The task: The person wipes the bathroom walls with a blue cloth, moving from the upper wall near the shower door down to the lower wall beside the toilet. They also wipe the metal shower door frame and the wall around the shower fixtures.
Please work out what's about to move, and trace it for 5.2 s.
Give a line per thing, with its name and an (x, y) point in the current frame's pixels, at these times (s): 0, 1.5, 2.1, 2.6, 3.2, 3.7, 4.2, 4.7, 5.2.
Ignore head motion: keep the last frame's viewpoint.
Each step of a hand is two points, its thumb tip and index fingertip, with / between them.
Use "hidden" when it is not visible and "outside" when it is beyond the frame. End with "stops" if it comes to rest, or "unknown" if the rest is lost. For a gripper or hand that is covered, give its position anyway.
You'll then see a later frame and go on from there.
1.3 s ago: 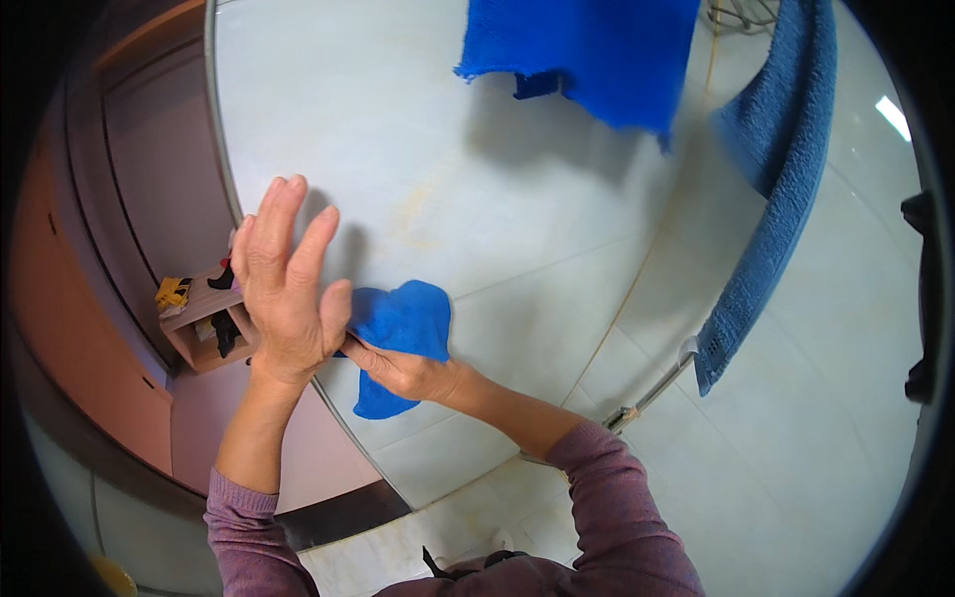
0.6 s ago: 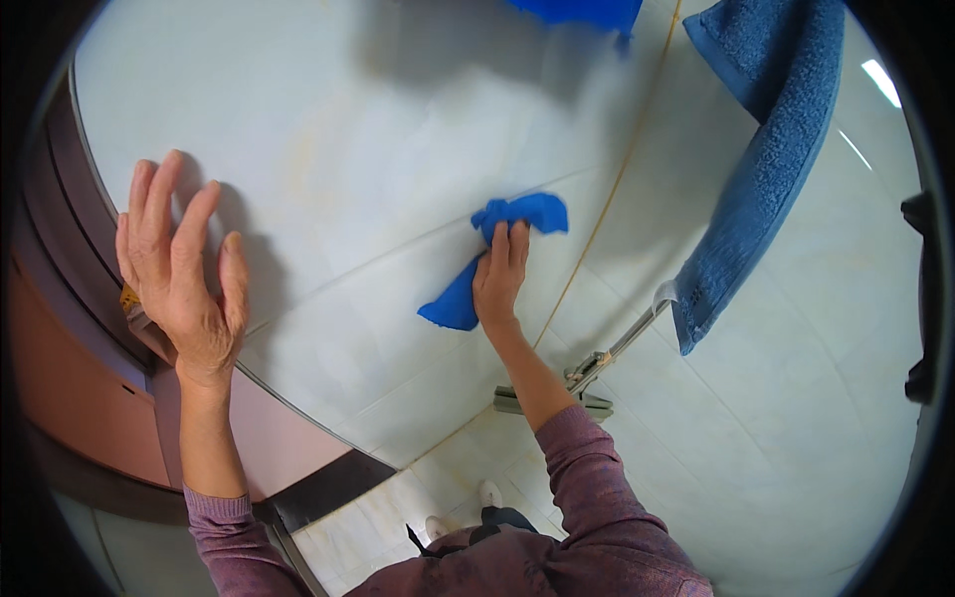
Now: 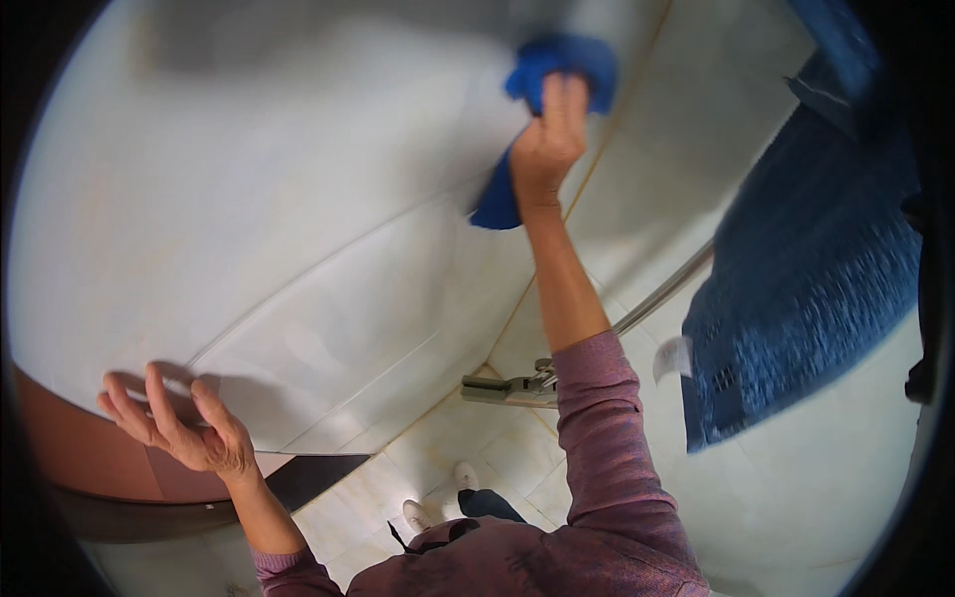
blue cleaning cloth: (545, 90) (536, 267) (388, 293) (350, 430) (255, 404) (321, 300) (212, 413) (418, 261) (166, 263)
left hand: (181, 382)/(144, 363) (179, 397)/(142, 384) (213, 398)/(192, 378) (280, 501)/(281, 494) (272, 491)/(273, 482) (260, 467)/(245, 447) (244, 477)/(223, 457) (217, 411)/(152, 408) (222, 403)/(166, 401)
right hand: (547, 111)/(551, 69) (538, 261)/(548, 251) (402, 249)/(419, 245) (329, 449)/(332, 440) (270, 408)/(266, 393) (305, 274)/(320, 245) (224, 436)/(211, 431) (433, 248)/(436, 244) (201, 353)/(178, 301)

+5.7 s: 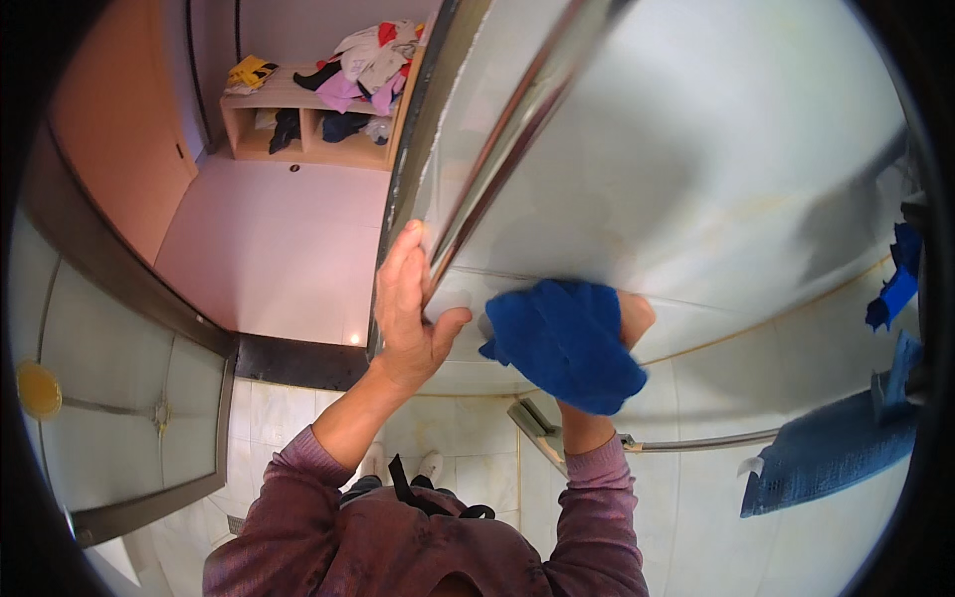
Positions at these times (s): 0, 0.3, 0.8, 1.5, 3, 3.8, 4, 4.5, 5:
blue cleaning cloth: (564, 340) (657, 309) (665, 290) (551, 422) (502, 413) (561, 336) (578, 317) (456, 374) (463, 338)
left hand: (475, 306)/(419, 243) (462, 313)/(403, 243) (494, 374)/(506, 345) (531, 393)/(539, 397) (447, 423)/(461, 393) (519, 356)/(522, 331) (547, 335)/(566, 307) (435, 386)/(437, 368) (405, 329)/(389, 321)
right hand: (542, 314)/(563, 286) (651, 278)/(683, 271) (659, 287)/(677, 270) (573, 405)/(567, 392) (545, 427)/(545, 409) (636, 372)/(643, 360) (622, 333)/(644, 314) (480, 374)/(476, 366) (519, 346)/(518, 330)

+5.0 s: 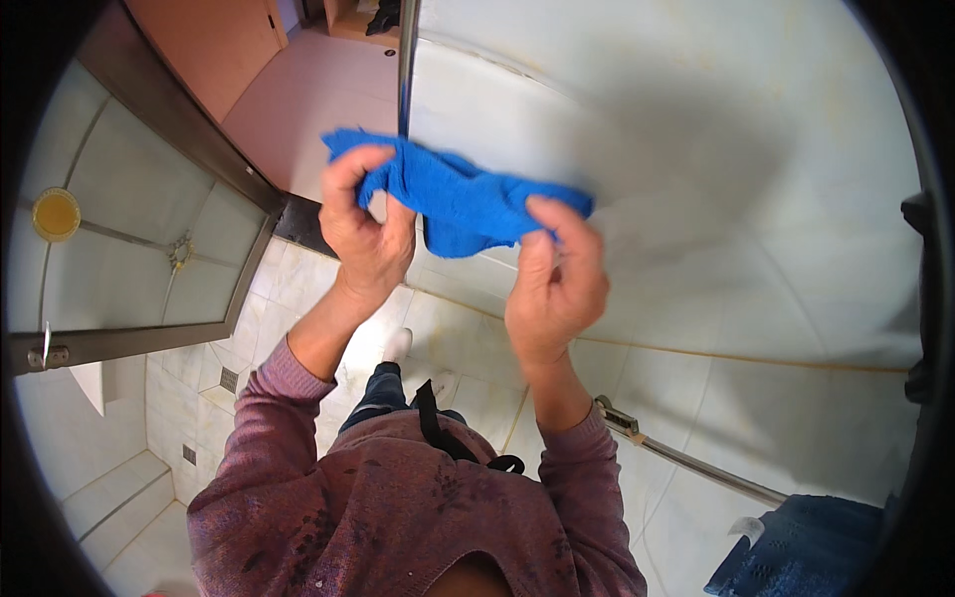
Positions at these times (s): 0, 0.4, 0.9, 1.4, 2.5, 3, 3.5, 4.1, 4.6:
blue cleaning cloth: (463, 197) (421, 216) (511, 247) (637, 244) (710, 312) (628, 323) (791, 346) (693, 348) (855, 348)
left hand: (402, 172)/(381, 152) (411, 214)/(387, 206) (486, 259)/(482, 232) (593, 255)/(606, 226) (680, 323)/(702, 305) (617, 331)/(622, 326) (766, 369)/(795, 353) (675, 355)/(690, 350) (822, 360)/(850, 348)
right hand: (531, 231)/(535, 209) (444, 230)/(441, 208) (547, 264)/(550, 245) (650, 252)/(671, 241) (719, 315)/(737, 315) (651, 335)/(654, 330) (811, 355)/(817, 356) (702, 358)/(710, 358) (861, 356)/(868, 355)

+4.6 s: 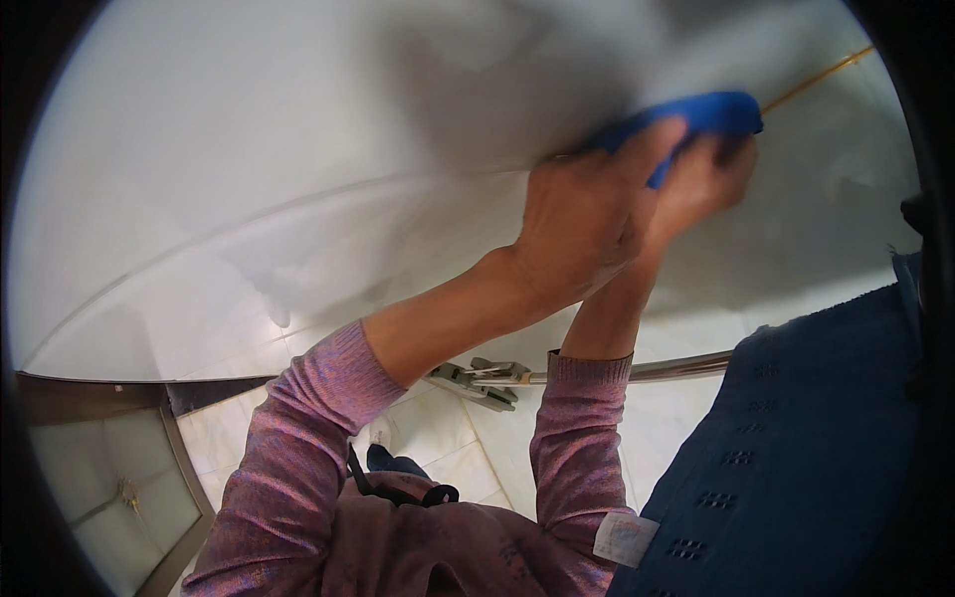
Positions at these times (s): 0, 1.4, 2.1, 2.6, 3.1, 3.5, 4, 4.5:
blue cleaning cloth: (686, 122) (356, 329) (258, 371) (181, 360) (244, 371) (224, 357) (210, 369) (169, 366)
left hand: (633, 178)/(666, 131) (323, 351)/(326, 340) (234, 381)/(236, 379) (164, 357)/(171, 348) (246, 379)/(246, 379) (224, 374)/(223, 373) (205, 381)/(176, 374) (159, 373)/(123, 372)
right hand: (710, 124)/(722, 115) (382, 326)/(385, 309) (267, 369)/(265, 364) (202, 385)/(205, 383) (256, 372)/(254, 373) (255, 355)/(248, 345) (245, 365)/(230, 353) (229, 361)/(215, 334)

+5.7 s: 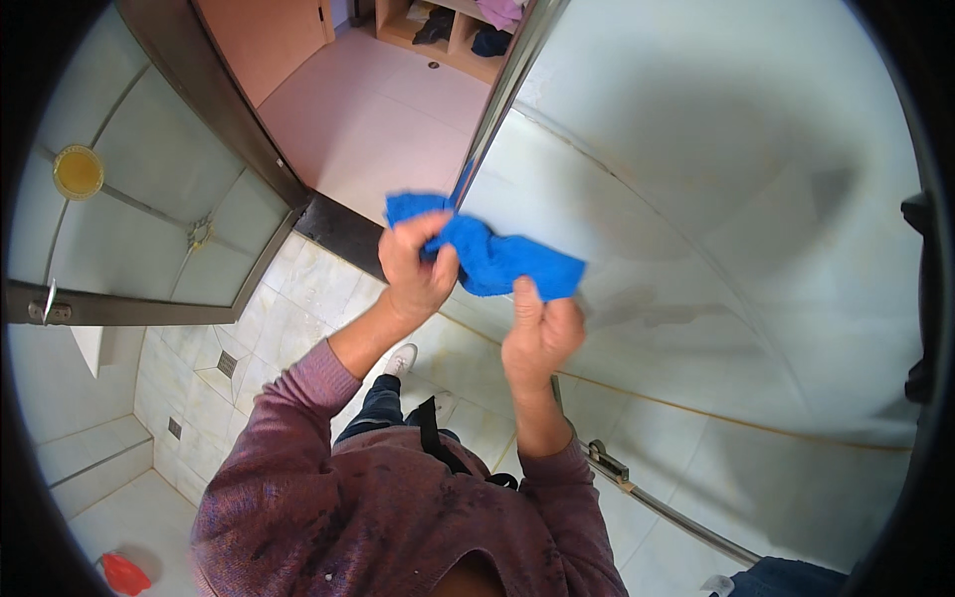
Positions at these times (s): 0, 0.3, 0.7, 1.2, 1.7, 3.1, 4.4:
blue cleaning cloth: (485, 251) (477, 284) (794, 236) (544, 296) (613, 281) (576, 338) (605, 374)
left hand: (449, 230)/(446, 217) (459, 280)/(458, 264) (678, 143)/(780, 107) (529, 303)/(539, 283) (559, 253)/(565, 232) (554, 346)/(563, 335) (589, 376)/(599, 367)
right hand: (520, 282)/(522, 266) (501, 299)/(501, 291) (789, 336)/(801, 300) (562, 315)/(578, 309) (643, 328)/(661, 321) (588, 339)/(600, 355) (624, 380)/(621, 385)

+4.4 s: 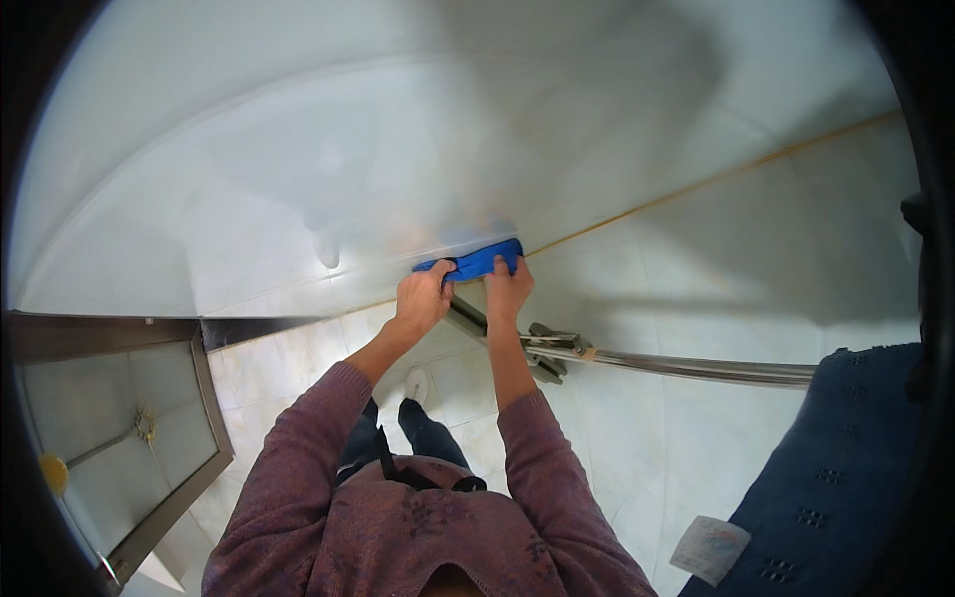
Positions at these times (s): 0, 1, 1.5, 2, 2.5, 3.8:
blue cleaning cloth: (475, 263) (591, 228) (678, 152) (507, 249) (304, 300) hidden
left hand: (455, 279)/(458, 262) (571, 246)/(579, 223) (632, 180)/(642, 152) (475, 271)/(483, 255) (272, 310)/(271, 302) unknown
right hand: (502, 252)/(506, 258) (610, 219)/(600, 215) (673, 183)/(687, 159) (520, 256)/(535, 246) (329, 292)/(344, 278) (93, 311)/(93, 208)

